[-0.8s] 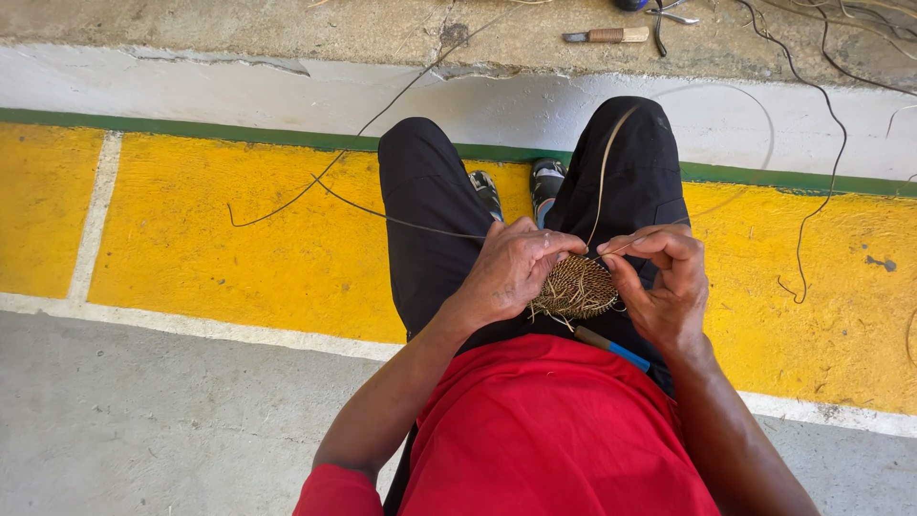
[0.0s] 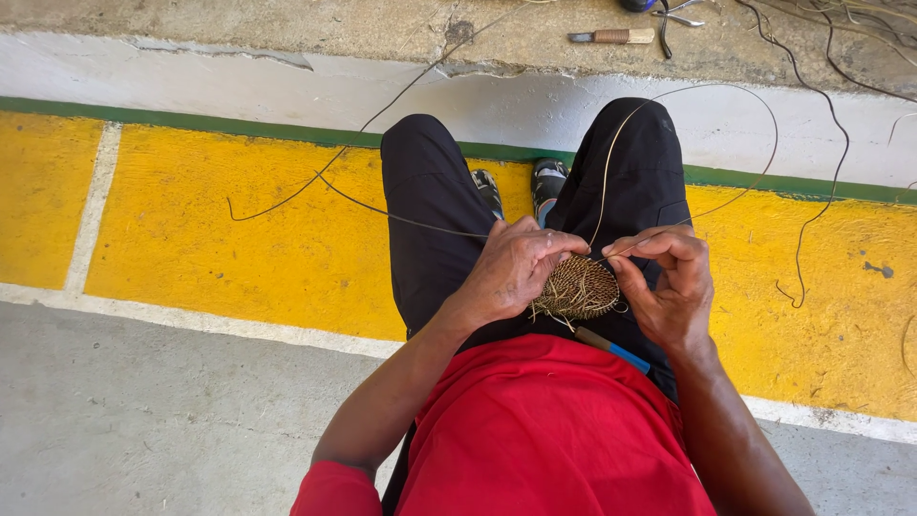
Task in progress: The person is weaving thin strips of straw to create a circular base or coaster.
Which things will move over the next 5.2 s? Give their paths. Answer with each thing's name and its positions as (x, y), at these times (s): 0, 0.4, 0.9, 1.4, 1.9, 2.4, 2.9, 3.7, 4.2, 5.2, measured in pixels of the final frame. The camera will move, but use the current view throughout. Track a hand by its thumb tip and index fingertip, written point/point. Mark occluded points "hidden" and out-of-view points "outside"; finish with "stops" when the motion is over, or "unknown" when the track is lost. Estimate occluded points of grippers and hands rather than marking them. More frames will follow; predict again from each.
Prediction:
thin pale straw strip: (702, 86) (688, 97) (735, 235) (634, 398) (648, 187) (656, 208) (655, 224) (624, 230) (587, 307) (638, 157)
right hand: (613, 262)/(646, 245) (607, 251)/(630, 254) (588, 272)/(591, 265) (603, 289)/(600, 270) (704, 142)/(697, 143) (600, 222)/(617, 237) (607, 246)/(601, 259) (610, 197)/(597, 197) (600, 234)/(591, 221) outside

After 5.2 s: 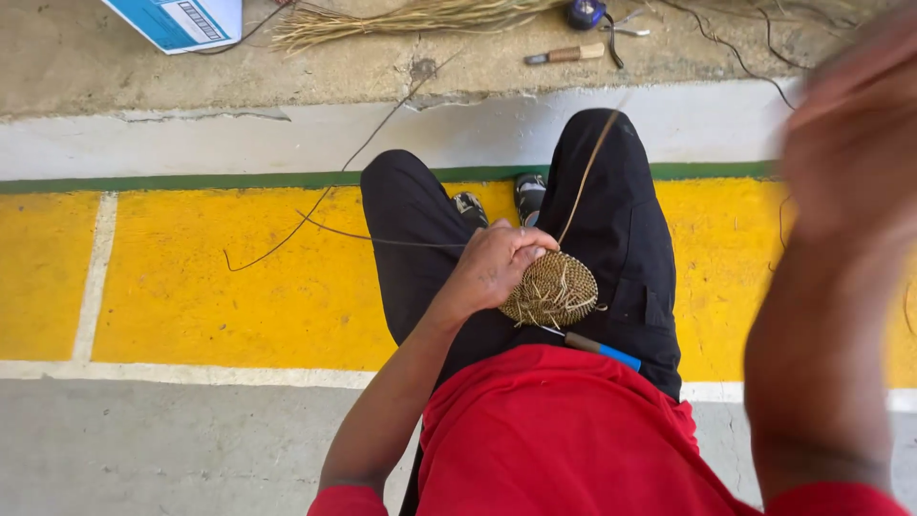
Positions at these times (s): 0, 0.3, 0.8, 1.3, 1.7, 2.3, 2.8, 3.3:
thin pale straw strip: (595, 155) (604, 127) (615, 150) (596, 395) (591, 142) (583, 130) (558, 194) (639, 169)
right hand: outside (588, 254)/(594, 238) (575, 252)/(577, 244) (571, 240)/(559, 217) (638, 114)/(632, 123) (607, 101)/(595, 97) (562, 151)/(581, 178) outside/(735, 51)

